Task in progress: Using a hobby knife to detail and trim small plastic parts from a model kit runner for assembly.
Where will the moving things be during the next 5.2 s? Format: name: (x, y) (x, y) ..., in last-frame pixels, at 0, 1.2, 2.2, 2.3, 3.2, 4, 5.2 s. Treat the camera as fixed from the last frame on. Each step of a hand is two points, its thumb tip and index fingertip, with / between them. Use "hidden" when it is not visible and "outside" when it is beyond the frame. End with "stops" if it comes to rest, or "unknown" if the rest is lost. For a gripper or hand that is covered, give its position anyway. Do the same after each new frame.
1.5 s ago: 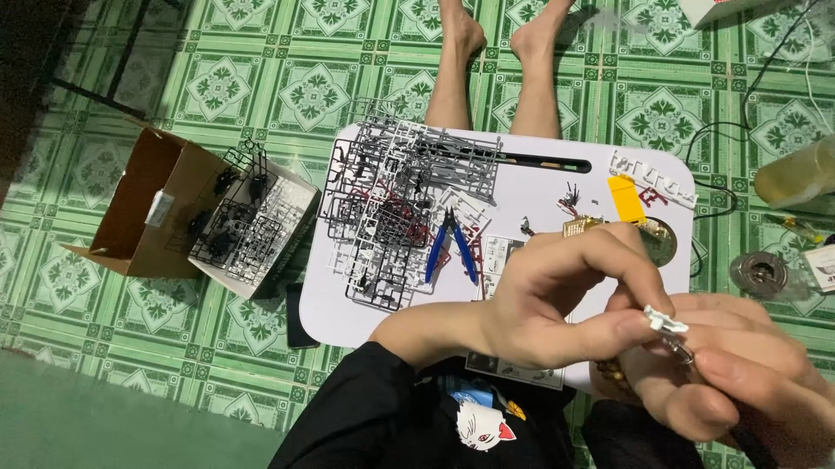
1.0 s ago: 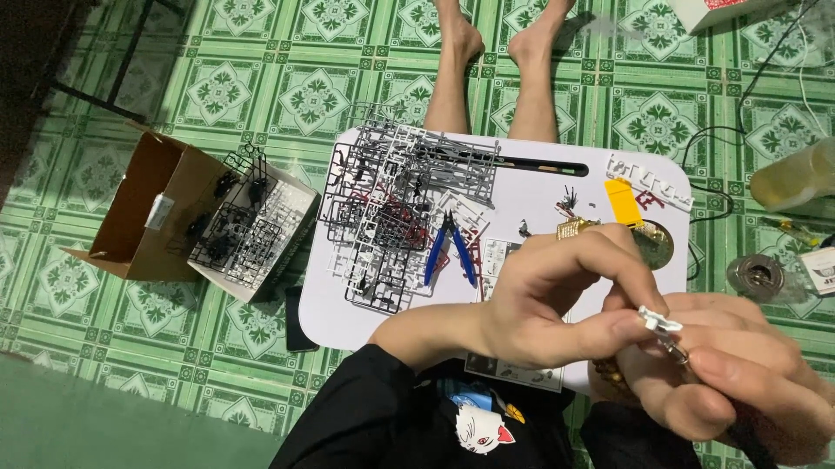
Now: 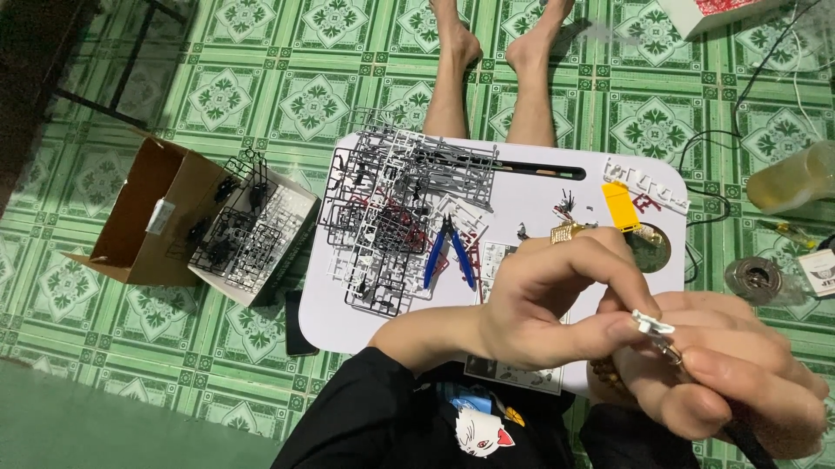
small white plastic model part: (652, 324) (653, 321) (648, 317) (647, 317) (631, 308) (636, 337) (649, 328)
black-handled hobby knife: (724, 418) (724, 413) (721, 408) (721, 408) (713, 415) (781, 400) (760, 353)
left hand: (631, 329)/(637, 302) (631, 327)/(639, 300) (628, 323)/(636, 300) (627, 323)/(635, 300) (616, 317)/(611, 291) (622, 336)/(626, 319) (634, 334)/(643, 322)
right hand: (709, 425)/(720, 365) (715, 417)/(718, 367) (702, 394)/(712, 354) (689, 384)/(716, 351) (700, 398)/(708, 357) (719, 380)/(732, 369) (795, 366)/(727, 343)

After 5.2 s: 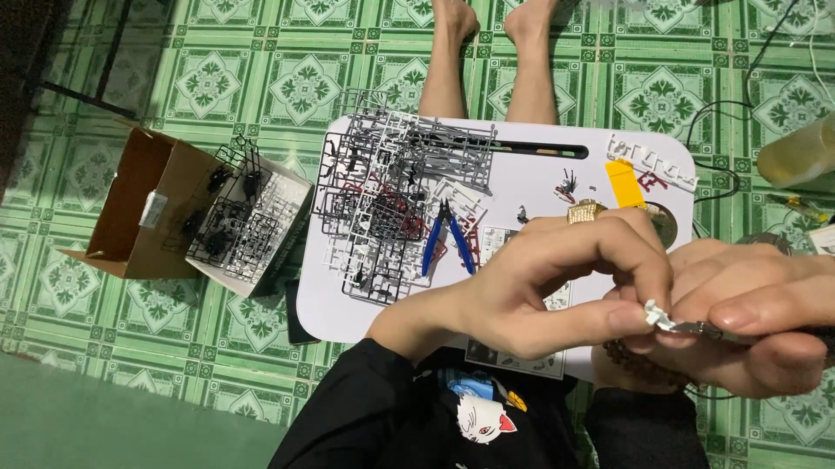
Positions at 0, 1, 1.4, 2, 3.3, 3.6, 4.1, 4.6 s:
small white plastic model part: (658, 315) (656, 314) (654, 313) (656, 321) (659, 320) (657, 316) (651, 300) (639, 285)
black-handled hobby knife: (776, 339) (773, 338) (779, 336) (776, 339) (775, 339) (802, 332) (749, 365) (774, 350)
left hand: (641, 322)/(652, 310) (642, 321)/(651, 314) (635, 315)/(648, 308) (643, 327)/(652, 320) (643, 327)/(654, 319) (635, 321)/(646, 313) (634, 307)/(638, 291) (625, 290)/(628, 274)
right hand: (814, 353)/(740, 328) (783, 342)/(723, 323) (817, 346)/(741, 325) (813, 345)/(736, 329) (807, 348)/(731, 330) outside/(778, 312) (691, 331)/(749, 318) (736, 285)/(750, 273)

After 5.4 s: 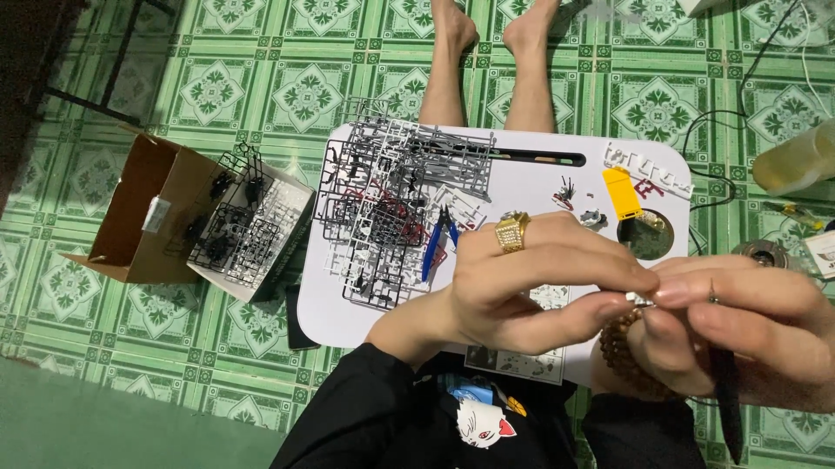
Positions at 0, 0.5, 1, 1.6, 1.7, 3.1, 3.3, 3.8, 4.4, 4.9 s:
black-handled hobby knife: (724, 380) (780, 341) (771, 332) (756, 295) (756, 295) (785, 290) (772, 335) (777, 318) (764, 341) (768, 343)
left hand: (626, 309)/(634, 282) (631, 306)/(647, 287) (626, 302)/(640, 286) (621, 292)/(636, 280) (622, 292)/(637, 280) (614, 297)/(622, 276) (611, 308)/(620, 283) (608, 303)/(626, 285) (618, 306)/(625, 285) (629, 311)/(636, 258)
right hand: (647, 323)/(708, 319) (779, 341)/(748, 327) (703, 333)/(711, 326) (716, 303)/(708, 288) (720, 305)/(709, 290) (752, 295)/(741, 279) (804, 344)/(729, 295) (794, 348)/(737, 288) (661, 327)/(713, 320) (668, 324)/(725, 310)

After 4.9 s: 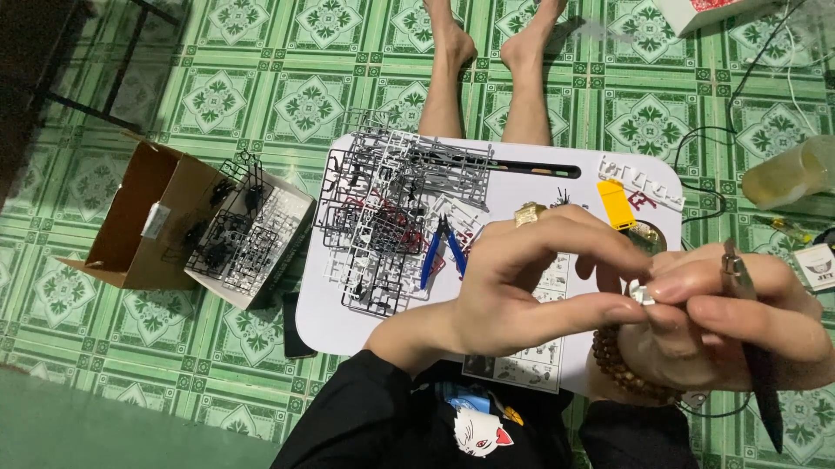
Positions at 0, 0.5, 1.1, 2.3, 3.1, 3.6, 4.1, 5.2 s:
small white plastic model part: (641, 294) (618, 292) (613, 300) (620, 305) (635, 316) (623, 321) stops
black-handled hobby knife: (754, 347) (750, 359) (779, 336) (758, 350) (752, 367) (747, 368) stops
left hand: (624, 315)/(630, 264) (598, 313)/(610, 273) (591, 313)/(603, 277) (599, 298)/(623, 288) (610, 320)/(626, 290) (605, 325)/(621, 309) (608, 331)/(628, 311) (608, 341)/(632, 304)
right hand: (660, 330)/(714, 315) (742, 353)/(733, 311) (724, 334)/(707, 302) (731, 355)/(710, 316) (784, 399)/(706, 344) (792, 409)/(706, 351) (790, 406)/(704, 347) (777, 397)/(712, 338)

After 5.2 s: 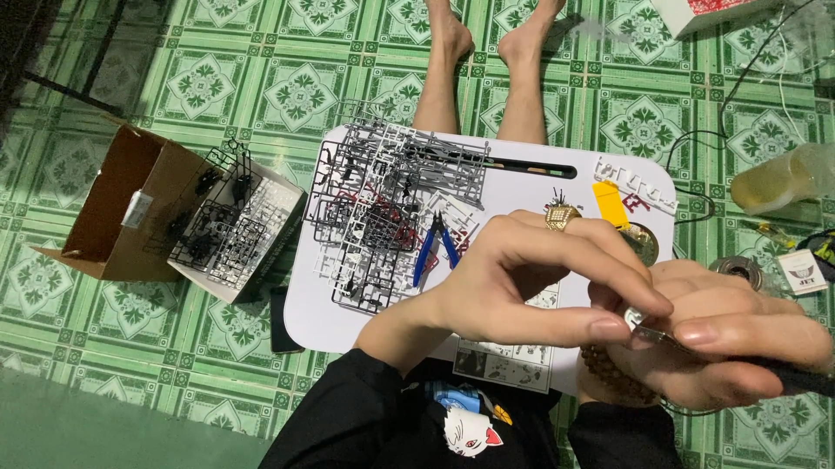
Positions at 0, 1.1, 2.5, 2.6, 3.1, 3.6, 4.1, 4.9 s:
black-handled hobby knife: (746, 363) (745, 361) (749, 364) (752, 365) (755, 363) (751, 364) (750, 363) (741, 347)
left hand: (612, 341)/(641, 305) (615, 334)/(637, 307) (616, 331)/(638, 304) (614, 329)/(636, 306) (610, 329)/(634, 307) (607, 317)/(616, 296) (610, 306)/(623, 298) (612, 302)/(627, 298)
right hand: (778, 399)/(713, 339) (763, 392)/(705, 334) (756, 394)/(698, 335) (755, 394)/(697, 337) (765, 394)/(709, 335) (750, 379)/(706, 336) (759, 395)/(710, 335) (766, 383)/(708, 319)

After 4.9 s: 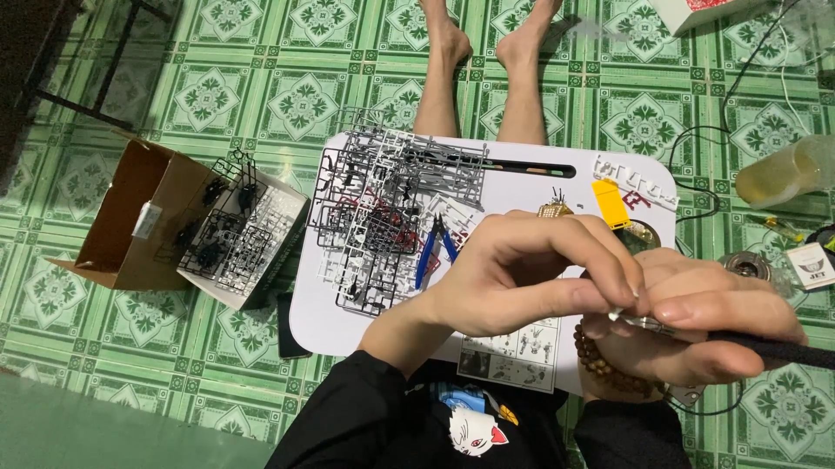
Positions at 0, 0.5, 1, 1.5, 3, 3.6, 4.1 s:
black-handled hobby knife: (728, 341) (730, 343) (740, 358) (741, 352) (736, 366) (732, 366) (734, 359)
left hand: (596, 299)/(609, 294) (599, 303)/(615, 298) (599, 305)/(612, 296) (598, 335)/(615, 296) stops
right hand: (752, 377)/(696, 314) (747, 382)/(693, 317) (753, 395)/(701, 333) (750, 383)/(705, 325) (719, 378)/(684, 335) (705, 377)/(671, 336) (713, 362)/(675, 339)

